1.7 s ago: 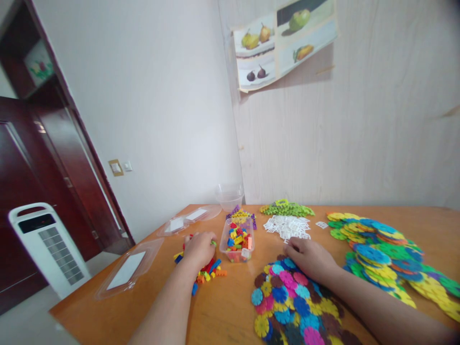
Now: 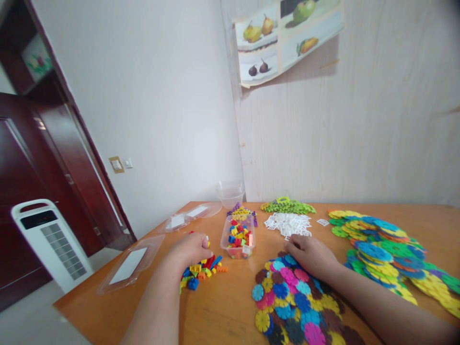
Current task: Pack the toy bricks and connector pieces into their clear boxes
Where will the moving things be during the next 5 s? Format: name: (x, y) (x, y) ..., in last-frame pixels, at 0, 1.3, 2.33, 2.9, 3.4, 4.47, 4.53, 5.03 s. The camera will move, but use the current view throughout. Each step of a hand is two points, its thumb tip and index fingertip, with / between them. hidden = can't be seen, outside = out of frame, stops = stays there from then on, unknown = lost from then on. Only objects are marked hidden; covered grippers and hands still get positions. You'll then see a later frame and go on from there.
left hand: (209, 256)/(205, 253) (212, 261)/(215, 258) (214, 226)/(214, 223) (229, 233)/(230, 240) unknown

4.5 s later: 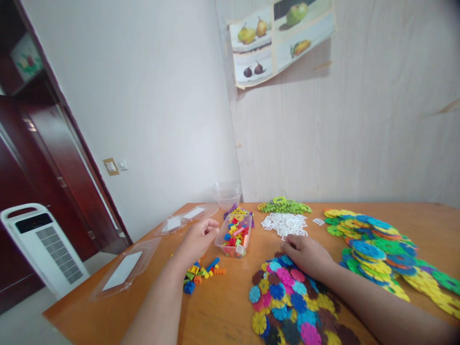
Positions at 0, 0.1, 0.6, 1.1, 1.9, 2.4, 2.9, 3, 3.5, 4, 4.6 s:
orange toy brick: (220, 271) (220, 271) (220, 271) (220, 271) (220, 271) (220, 271) (220, 271) (220, 271) (220, 271) (220, 271) (229, 249)
left hand: (218, 230)/(219, 228) (217, 237)/(217, 237) (215, 262)/(213, 265) (207, 235)/(204, 241) (215, 264)/(212, 265) (211, 265)/(212, 271) (210, 237)/(206, 243) (214, 230)/(212, 236) (215, 269)/(215, 270) (217, 272)/(215, 273) (228, 252)/(225, 254)

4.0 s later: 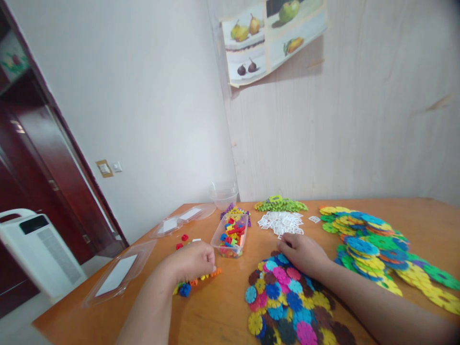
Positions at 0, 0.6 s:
orange toy brick: (216, 272) (225, 249)
left hand: (213, 273)/(211, 274) (224, 253)/(221, 255)

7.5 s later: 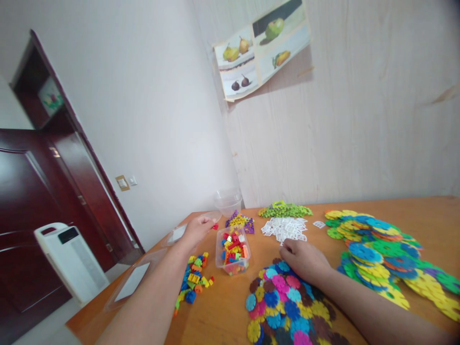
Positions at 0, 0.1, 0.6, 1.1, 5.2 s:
left hand: (215, 221)/(213, 228) (216, 219)/(213, 227) (209, 252)/(201, 254) (211, 237)/(208, 242) (204, 259)/(202, 262)

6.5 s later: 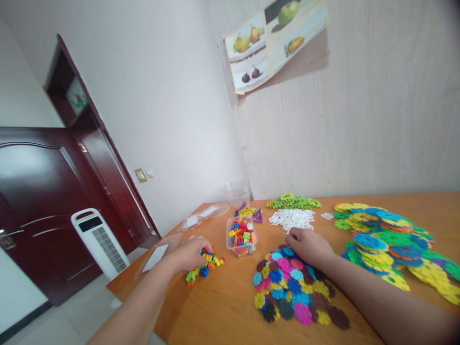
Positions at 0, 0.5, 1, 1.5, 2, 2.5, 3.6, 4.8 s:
clear rectangular box of toy bricks: (241, 236) (241, 236) (242, 235) (235, 236) (232, 234) (233, 233) (236, 237) (236, 238)
left hand: (203, 261)/(211, 256) (217, 231)/(218, 228) (237, 252)/(238, 254) (229, 249)/(229, 254) (227, 247)/(226, 255) (227, 247)/(225, 254) (229, 247)/(229, 254) (180, 240)/(187, 239)

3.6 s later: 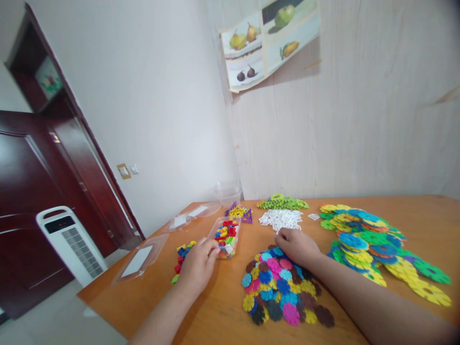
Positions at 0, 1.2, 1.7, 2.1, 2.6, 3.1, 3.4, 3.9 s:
clear rectangular box of toy bricks: (225, 238) (225, 239) (225, 239) (225, 239) (225, 239) (222, 235) (216, 229) (210, 227)
left hand: (218, 249)/(218, 256) (166, 242)/(173, 241) (168, 238)/(179, 239) (172, 236)/(181, 237) (177, 235)/(183, 240) (177, 229)/(188, 232) (177, 223)/(193, 228) (170, 222)/(191, 224)
right hand: (278, 236)/(282, 245) (277, 238)/(284, 247) (278, 238)/(285, 247) (280, 236)/(286, 245) (250, 239)/(252, 242) (232, 242)/(236, 246) (234, 231)/(234, 234) (219, 249)/(217, 252)

